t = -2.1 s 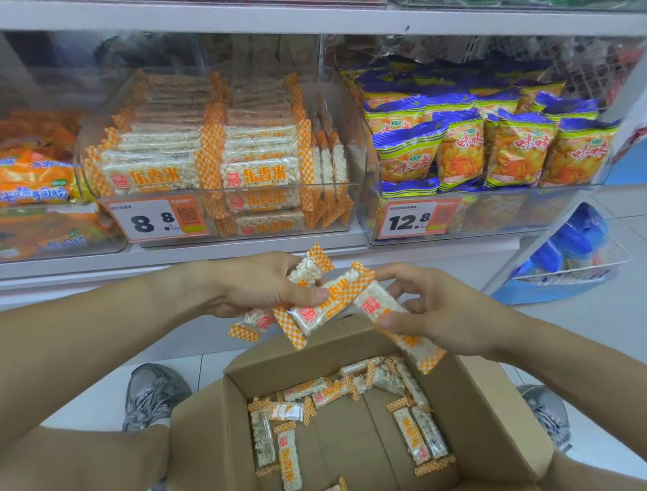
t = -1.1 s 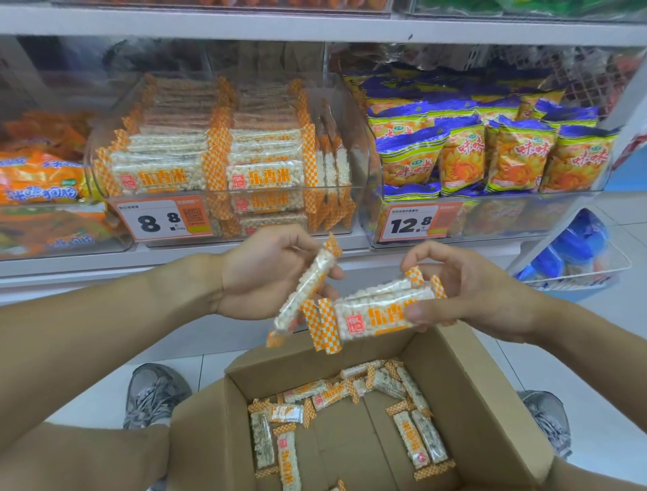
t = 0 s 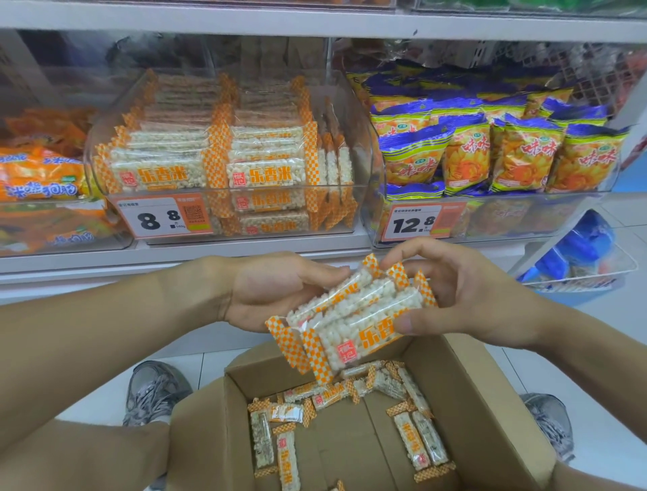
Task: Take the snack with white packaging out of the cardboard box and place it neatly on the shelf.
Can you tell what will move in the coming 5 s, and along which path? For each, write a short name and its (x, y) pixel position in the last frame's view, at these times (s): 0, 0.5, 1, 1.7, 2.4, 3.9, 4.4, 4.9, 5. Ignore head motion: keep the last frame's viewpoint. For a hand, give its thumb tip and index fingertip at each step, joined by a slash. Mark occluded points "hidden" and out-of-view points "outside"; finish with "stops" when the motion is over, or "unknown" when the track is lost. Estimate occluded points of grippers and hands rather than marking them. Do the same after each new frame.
bunch of white rice bars with orange checkered ends: (354, 318) (332, 326) (347, 247) (292, 160) (324, 101) stops
bunch of white rice bars with orange checkered ends: (416, 430) (416, 430) (416, 430) (416, 430) (416, 430) (416, 430) (416, 430) (416, 430) (397, 418)
right hand: (401, 325)/(381, 270) (358, 328)/(338, 290) (353, 260)/(361, 227) (270, 188)/(294, 159) (298, 97)/(322, 89) (312, 182)/(291, 180) (390, 388)/(388, 378) (401, 436)/(396, 415) (394, 443)/(396, 422)

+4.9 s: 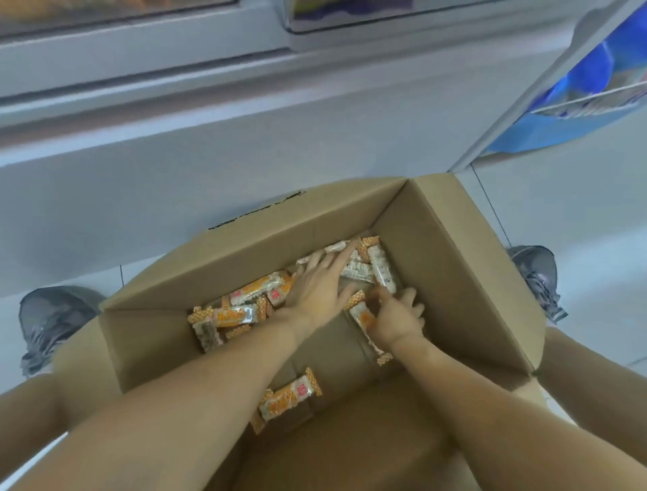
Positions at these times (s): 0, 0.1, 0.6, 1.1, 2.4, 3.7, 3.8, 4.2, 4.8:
bunch of white rice bars with orange checkered ends: (368, 316) (366, 321) (343, 346) (340, 378) hidden (128, 219) (152, 272) (128, 283) hidden
left hand: (355, 280)/(352, 240) (350, 281)/(348, 247) (345, 342)/(328, 337) (315, 331)/(336, 350) (178, 198)/(217, 175) unknown
right hand: (375, 320)/(369, 299) (367, 327)/(369, 306) (344, 357)/(358, 327) (346, 351)/(353, 301) (348, 182)/(308, 82) (331, 245)/(276, 111) (326, 255)/(281, 138) (238, 238)/(257, 146) unknown

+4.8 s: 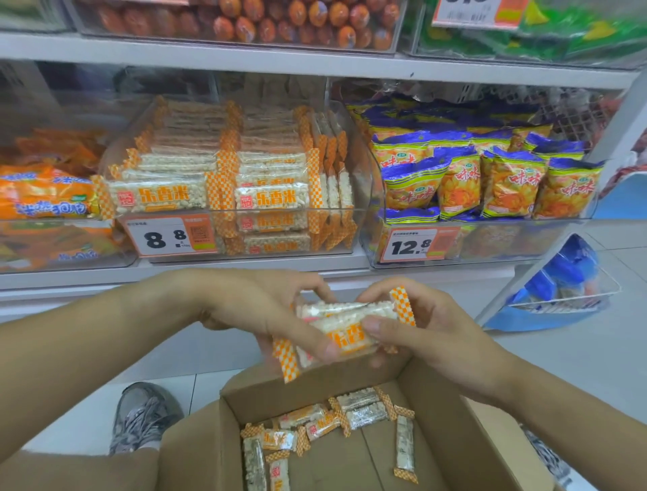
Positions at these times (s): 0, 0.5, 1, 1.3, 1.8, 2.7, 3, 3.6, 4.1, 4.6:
bunch of white rice bars with orange checkered ends: (344, 329) (342, 275) (345, 149) (327, 156) (331, 169) (341, 176) stops
bunch of white rice bars with orange checkered ends: (370, 412) (370, 412) (370, 412) (370, 412) (370, 412) (370, 412) (370, 412) (382, 412) (384, 359) (386, 317)
left hand: (334, 358)/(338, 315) (328, 234)/(315, 244) (278, 198)/(275, 163) (269, 204)/(269, 170) (269, 213)/(269, 175) (321, 401)/(323, 397) (341, 429)/(340, 399) (379, 439)/(362, 413) (382, 403)/(374, 388) (391, 361)/(374, 332)
right hand: (359, 325)/(362, 308) (376, 267)/(360, 259) (348, 159)/(355, 140) (321, 166)/(336, 154) (331, 180)/(335, 173) (403, 405)/(399, 394) (393, 452)/(398, 419) (384, 440)/(369, 427) (382, 348)/(371, 355) (403, 308)/(382, 313)

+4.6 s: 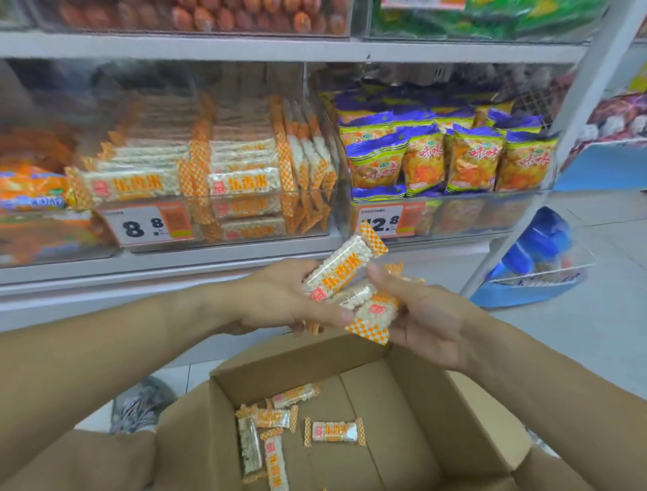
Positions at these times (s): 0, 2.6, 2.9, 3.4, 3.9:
bunch of white rice bars with orange checkered ends: (352, 284) (240, 223) (164, 174) (170, 116) (147, 100)
left hand: (354, 321)/(343, 301) (203, 198)/(224, 194) (140, 166)/(139, 151) (120, 191)/(112, 169) (122, 171)/(117, 149)
right hand: (365, 274)/(350, 283) (258, 253)/(273, 209) (202, 195)/(207, 169) (196, 131)/(201, 109) (160, 107)/(189, 97)

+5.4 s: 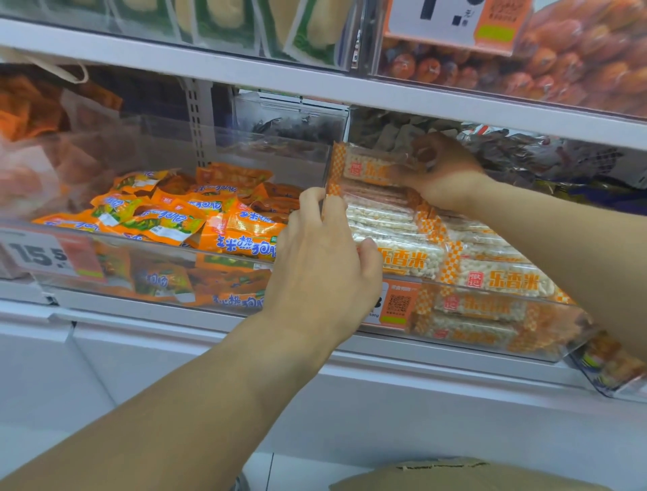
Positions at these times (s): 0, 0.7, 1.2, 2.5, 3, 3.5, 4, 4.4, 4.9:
left hand: (369, 233)/(346, 209) (439, 483)/(442, 485) outside outside outside/(602, 475) (630, 481)/(614, 456) (623, 421)/(610, 392) outside outside/(607, 417)
right hand: (389, 166)/(409, 146) outside outside outside outside outside outside outside outside

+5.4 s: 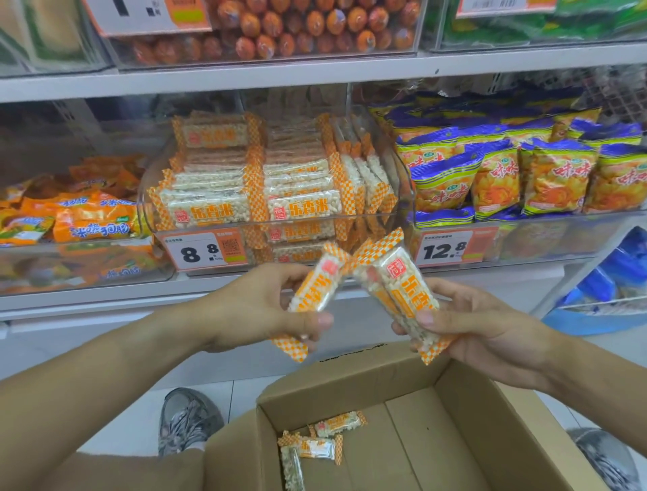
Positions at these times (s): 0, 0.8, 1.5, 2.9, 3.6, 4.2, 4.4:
bunch of white rice bars with orange checkered ends: (369, 294) (367, 300) (265, 180) (201, 151) hidden hidden hidden
bunch of white rice bars with orange checkered ends: (314, 446) (314, 446) (314, 446) (314, 446) (314, 446) (329, 440) (335, 434)
left hand: (329, 323)/(329, 289) (381, 292)/(378, 292) (229, 202)/(180, 162) (187, 229)/(143, 183) (311, 427)/(306, 409) (329, 457)/(325, 458) (332, 445)/(335, 453)
right hand: (424, 331)/(389, 295) (385, 326)/(375, 288) (277, 218)/(285, 173) (214, 141)/(244, 115) (353, 421)/(350, 414) (338, 451)/(342, 445) (333, 461)/(340, 454)

